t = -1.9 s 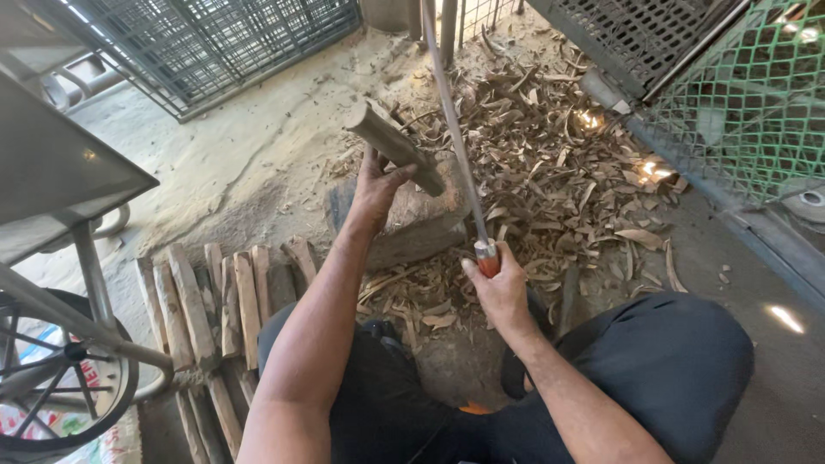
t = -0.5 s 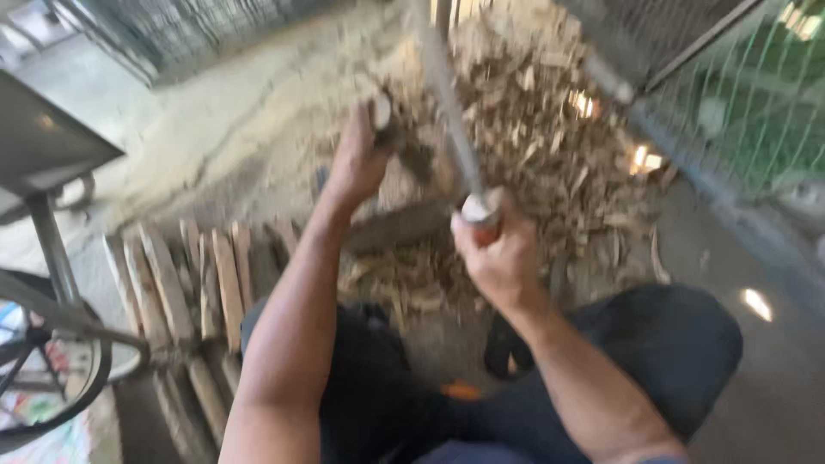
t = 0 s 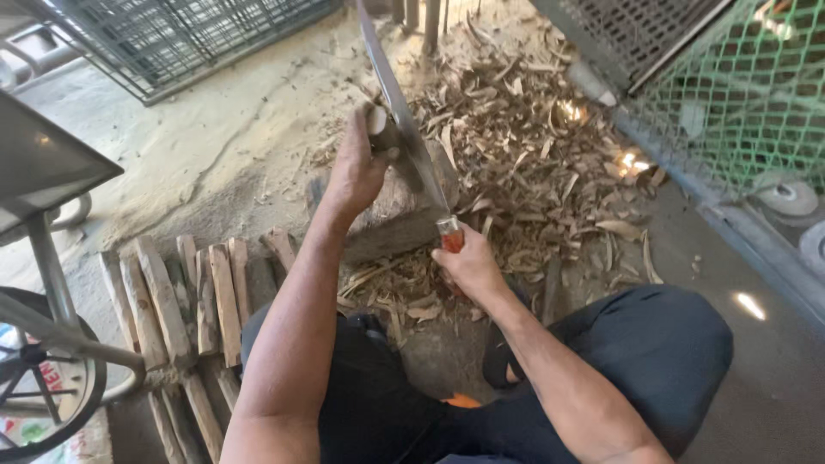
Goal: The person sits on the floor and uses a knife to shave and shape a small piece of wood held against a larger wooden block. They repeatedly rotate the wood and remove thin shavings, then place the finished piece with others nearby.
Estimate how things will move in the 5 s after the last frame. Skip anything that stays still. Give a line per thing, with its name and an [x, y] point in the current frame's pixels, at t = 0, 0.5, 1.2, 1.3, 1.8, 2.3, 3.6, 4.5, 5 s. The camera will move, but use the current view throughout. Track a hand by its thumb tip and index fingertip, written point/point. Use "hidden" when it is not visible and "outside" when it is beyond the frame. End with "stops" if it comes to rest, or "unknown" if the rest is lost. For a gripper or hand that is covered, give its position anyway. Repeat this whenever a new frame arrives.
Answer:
long knife with orange handle: [414, 144] [399, 148] [478, 152] [498, 149] [402, 139] [395, 164] [385, 149] [382, 157] [403, 135]
short wooden stick: [392, 147] [384, 150] [372, 158] [374, 155] [364, 155] [359, 159] [362, 145] [366, 150] [379, 144]
left hand: [391, 149]/[374, 106] [384, 152]/[364, 107] [371, 152]/[352, 120] [370, 152]/[351, 119] [356, 145]/[336, 120] [361, 147]/[341, 118] [349, 126]/[329, 106] [337, 97]/[342, 114] [366, 111]/[362, 101]
right hand: [432, 252]/[438, 227] [420, 242]/[426, 222] [435, 215]/[444, 217] [432, 217]/[432, 223] [419, 228]/[425, 211] [408, 256]/[418, 254] [408, 238]/[416, 230] [395, 249]/[407, 242] [415, 234]/[423, 219]

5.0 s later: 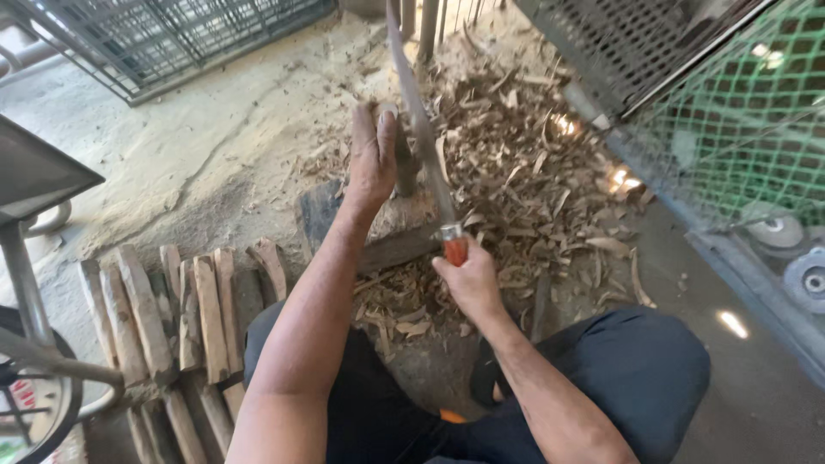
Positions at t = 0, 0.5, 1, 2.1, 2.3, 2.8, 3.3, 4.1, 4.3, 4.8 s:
long knife with orange handle: [427, 144] [427, 166] [409, 179] [427, 174] [611, 140] [427, 196] [476, 192] [419, 146] [393, 161] [476, 157]
short wooden stick: [401, 155] [411, 157] [372, 152] [400, 164] [400, 161] [373, 159] [358, 172] [382, 167] [376, 163] [389, 169]
left hand: [388, 117]/[382, 104] [403, 122]/[391, 112] [349, 102]/[350, 106] [383, 120]/[378, 113] [384, 115]/[377, 109] [344, 115]/[343, 95] [316, 131]/[325, 119] [372, 163]/[357, 127] stops
right hand: [437, 258]/[446, 240] [430, 252]/[437, 234] [408, 279]/[421, 274] [425, 266]/[436, 259] [503, 220]/[513, 226] [425, 269]/[434, 262] [450, 249]/[462, 245] [428, 255]/[438, 244] [416, 261]/[427, 236] [449, 235]/[454, 242]

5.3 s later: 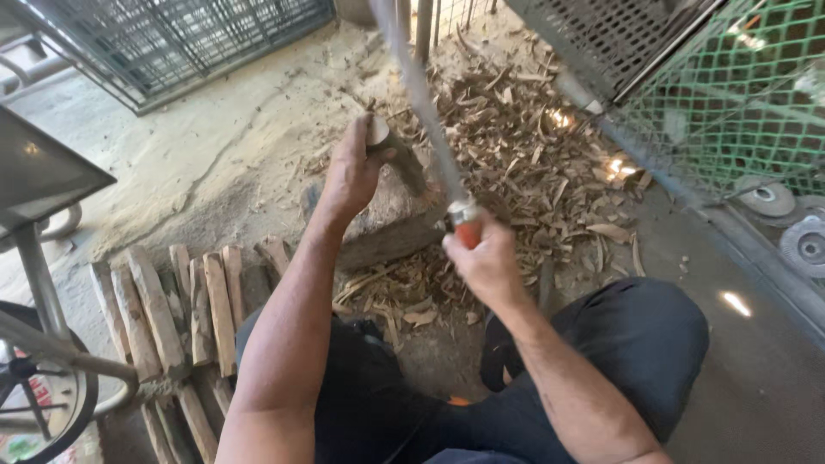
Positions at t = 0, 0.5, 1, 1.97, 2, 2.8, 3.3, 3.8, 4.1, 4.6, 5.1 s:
long knife with orange handle: [433, 133] [428, 168] [533, 143] [358, 195] [359, 195] [423, 138] [421, 136] [419, 168] [452, 139] [472, 146] [406, 167]
short wooden stick: [398, 156] [406, 159] [403, 155] [361, 198] [360, 200] [385, 147] [389, 156] [384, 158] [389, 161] [388, 163] [383, 159]
left hand: [391, 149]/[378, 118] [398, 150]/[386, 122] [393, 150]/[379, 119] [359, 151]/[381, 156] [359, 147]/[379, 152] [381, 139]/[371, 109] [390, 156]/[381, 118] [386, 161]/[366, 124] stops
right hand: [451, 241]/[457, 226] [430, 257]/[437, 258] [461, 222]/[465, 227] [416, 288]/[425, 274] [416, 290]/[424, 275] [431, 257]/[446, 247] [442, 256]/[454, 246] [428, 266]/[434, 254] [439, 242]/[447, 229] [444, 237]/[452, 236] [419, 261]/[429, 251]

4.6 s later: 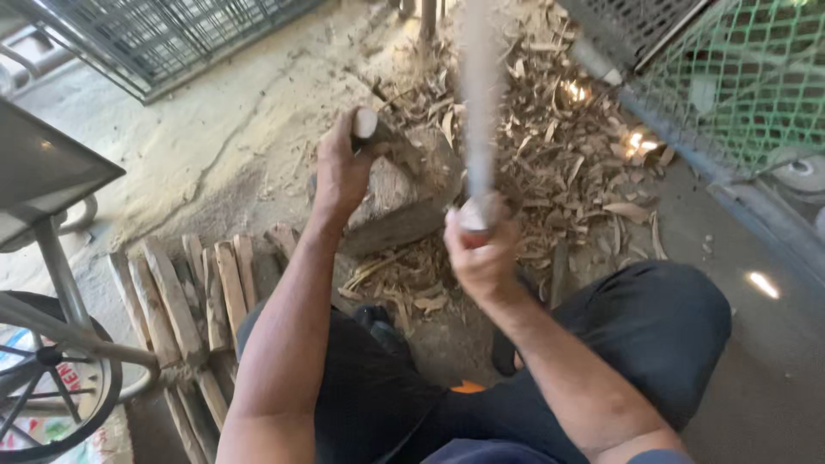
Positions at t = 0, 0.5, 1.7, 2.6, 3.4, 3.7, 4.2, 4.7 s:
long knife with orange handle: [480, 122] [411, 147] [432, 172] [414, 132] [477, 130] [423, 144] [508, 128] [432, 129]
left hand: [383, 143]/[369, 113] [384, 144]/[368, 108] [391, 140]/[374, 107] [387, 145]/[364, 113] [392, 136]/[374, 109] [395, 135]/[374, 109] stops
right hand: [451, 221]/[459, 219] [427, 246]/[436, 235] [441, 229]/[438, 210] [445, 232]/[451, 223] [465, 210]/[473, 209] [437, 245]/[444, 229] [462, 219]/[470, 204] [457, 237]/[465, 234]

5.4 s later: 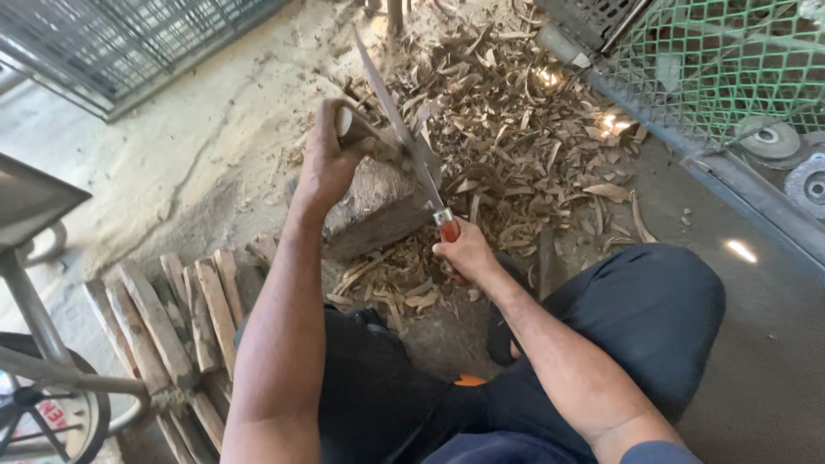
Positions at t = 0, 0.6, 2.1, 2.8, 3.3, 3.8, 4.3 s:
long knife with orange handle: [407, 144] [385, 149] [386, 145] [398, 147] [383, 132] [392, 135] [401, 129]
short wooden stick: [374, 143] [385, 182] [372, 141] [371, 142] [371, 136] [368, 144] [369, 154]
left hand: [368, 139]/[358, 112] [377, 168]/[384, 164] [361, 139]/[345, 105] [365, 140]/[343, 101] [366, 132]/[353, 110] [347, 123]/[352, 120] [356, 161]/[346, 105]
right hand: [435, 248]/[444, 240] [440, 240]/[448, 228] [423, 234]/[430, 223] [419, 248]/[430, 248] [416, 241]/[424, 235] [427, 240]/[431, 229] [431, 238]/[437, 227]

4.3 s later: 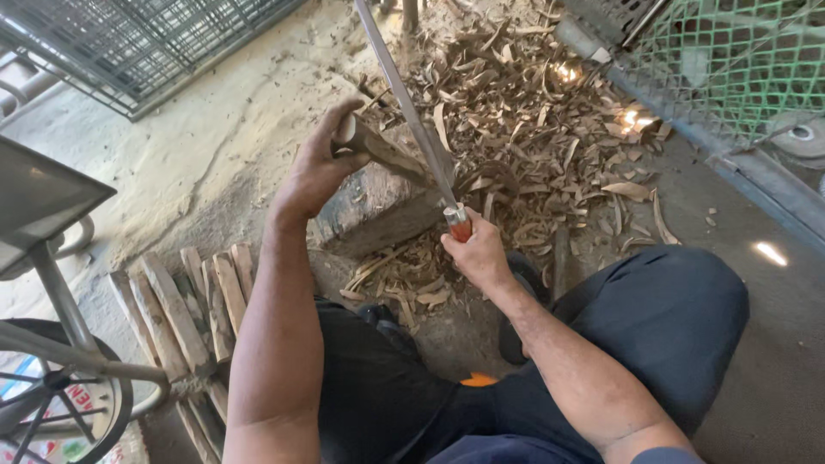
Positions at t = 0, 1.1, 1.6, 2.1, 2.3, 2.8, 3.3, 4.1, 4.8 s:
long knife with orange handle: [415, 126] [397, 139] [396, 135] [393, 141] [399, 143] [386, 161] [394, 109] [392, 123] [432, 126]
short wooden stick: [383, 152] [379, 141] [377, 141] [377, 144] [375, 146] [377, 160] [371, 119] [367, 130] [373, 141]
left hand: [370, 159]/[360, 103] [379, 141]/[365, 115] [376, 143]/[359, 113] [377, 144]/[360, 119] [370, 146]/[354, 118] [368, 145]/[384, 138] [376, 135]/[368, 93] [369, 133]/[348, 95] [367, 138]/[347, 105]
right hand: [444, 236]/[450, 225] [433, 240]/[437, 225] [429, 242]/[434, 231] [437, 242]/[438, 223] [433, 253]/[439, 238] [445, 247]/[450, 234] [447, 241]/[454, 239] [430, 244]/[441, 224] [443, 228]/[456, 227]

